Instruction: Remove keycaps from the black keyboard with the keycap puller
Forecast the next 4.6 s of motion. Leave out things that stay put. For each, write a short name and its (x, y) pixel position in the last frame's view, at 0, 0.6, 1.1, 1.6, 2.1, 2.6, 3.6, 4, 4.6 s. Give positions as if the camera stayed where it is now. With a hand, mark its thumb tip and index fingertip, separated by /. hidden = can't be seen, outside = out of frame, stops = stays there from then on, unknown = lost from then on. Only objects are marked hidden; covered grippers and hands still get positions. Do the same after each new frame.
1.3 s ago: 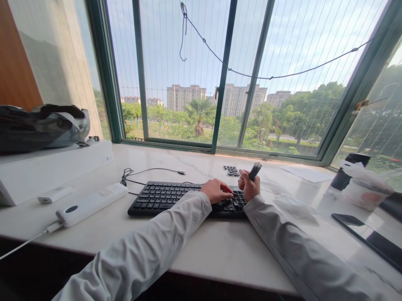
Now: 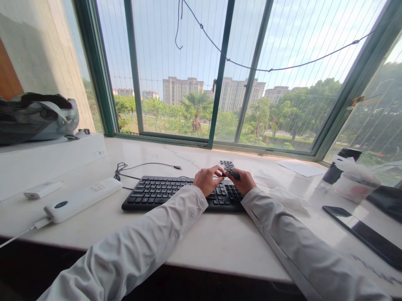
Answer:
black keycap puller: (234, 174) (235, 174) (234, 173) (234, 173) (234, 175) (232, 176) (242, 171) (244, 170) (245, 171)
black keycap: (224, 174) (223, 175) (222, 174) (222, 174) (223, 175) (223, 177) (223, 175) (223, 159) hidden
left hand: (224, 178)/(225, 174) (224, 179)/(224, 174) (223, 177)/(223, 173) (223, 177)/(224, 173) (223, 177)/(224, 173) (224, 181)/(223, 175) (225, 175)/(223, 174) (223, 162)/(222, 161) (224, 166)/(223, 165)
right hand: (226, 174)/(229, 178) (227, 173)/(227, 177) (226, 173)/(230, 179) (226, 174)/(232, 180) (226, 174)/(230, 180) (226, 177)/(227, 179) (246, 175)/(246, 174) (250, 176)/(249, 175) (250, 178)/(249, 175)

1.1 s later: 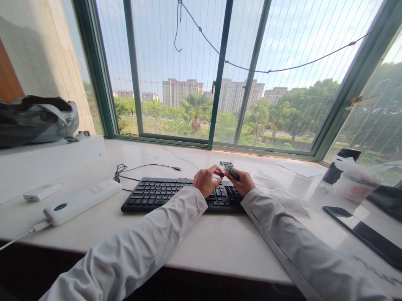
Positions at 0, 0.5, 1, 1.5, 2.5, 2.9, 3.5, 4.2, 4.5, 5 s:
black keycap puller: (233, 174) (233, 174) (233, 175) (232, 177) (241, 172) stops
black keycap: (222, 175) (222, 175) (222, 175) (222, 177) (223, 176) (222, 160) hidden hidden hidden hidden
left hand: (223, 178)/(222, 174) (223, 178)/(223, 174) (222, 177)/(223, 174) (223, 182)/(223, 176) (224, 176)/(222, 175) (223, 162)/(221, 162) (223, 166)/(222, 166) (224, 166)/(222, 165) (224, 166)/(222, 165) (226, 163)/(224, 161)
right hand: (226, 174)/(229, 180) (225, 175)/(231, 181) (225, 175)/(230, 181) (226, 178)/(226, 179) (246, 176)/(245, 175) (249, 177)/(248, 175) stops

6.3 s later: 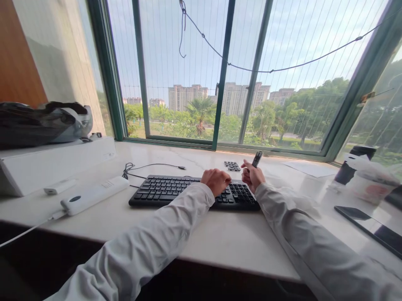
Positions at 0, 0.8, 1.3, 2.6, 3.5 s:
black keycap puller: (255, 162) (255, 171) (253, 170) (250, 173) (248, 172)
left hand: (231, 182)/(230, 181) (240, 191)/(235, 188) (237, 191)/(233, 190) (234, 191)/(230, 191) (232, 189)/(228, 190)
right hand: (243, 158)/(244, 166) (246, 162)/(248, 177) (244, 162)/(245, 177) (237, 167)/(243, 175) (236, 167)/(241, 176)

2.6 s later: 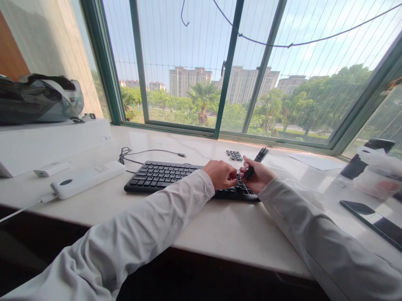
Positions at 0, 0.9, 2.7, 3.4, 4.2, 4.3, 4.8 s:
black keycap puller: (256, 163) (253, 162) (253, 161) (255, 162) (258, 162) (262, 161) (265, 154)
left hand: (236, 181)/(232, 181) (235, 178)/(230, 180) (233, 180)/(227, 185) (235, 187)/(234, 183) (242, 189)/(236, 184) (242, 187)/(238, 182) (237, 172)/(235, 166)

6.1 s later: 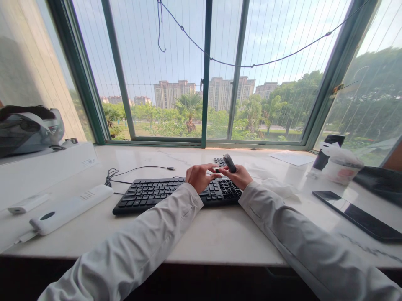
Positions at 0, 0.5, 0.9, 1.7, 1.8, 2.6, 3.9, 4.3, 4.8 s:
black keycap: (217, 171) (216, 171) (212, 173) (217, 160) (218, 160) hidden hidden hidden hidden
left hand: (222, 175)/(219, 166) (217, 174)/(217, 170) (213, 174)/(211, 173) (218, 161)/(217, 161) (218, 161)/(217, 161) (219, 163)/(217, 162) (217, 161)/(216, 161) (221, 166)/(216, 164) (219, 162)/(214, 164)
right hand: (220, 171)/(220, 173) (224, 168)/(223, 172) (236, 171)/(236, 173) (241, 169)/(240, 170) stops

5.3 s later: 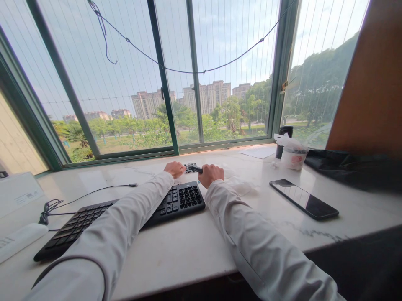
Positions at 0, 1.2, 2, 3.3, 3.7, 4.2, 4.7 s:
black keycap puller: (198, 170) (198, 172) (194, 169) (186, 166) (182, 165) (179, 166) (175, 166)
left hand: (186, 169)/(181, 174) (171, 172)/(166, 176) (172, 185)/(172, 187) (174, 188)/(174, 187) stops
right hand: (201, 173)/(203, 173) (200, 174)/(203, 175) (193, 172)/(194, 175) (178, 164)/(180, 170) (174, 165)/(176, 170) unknown

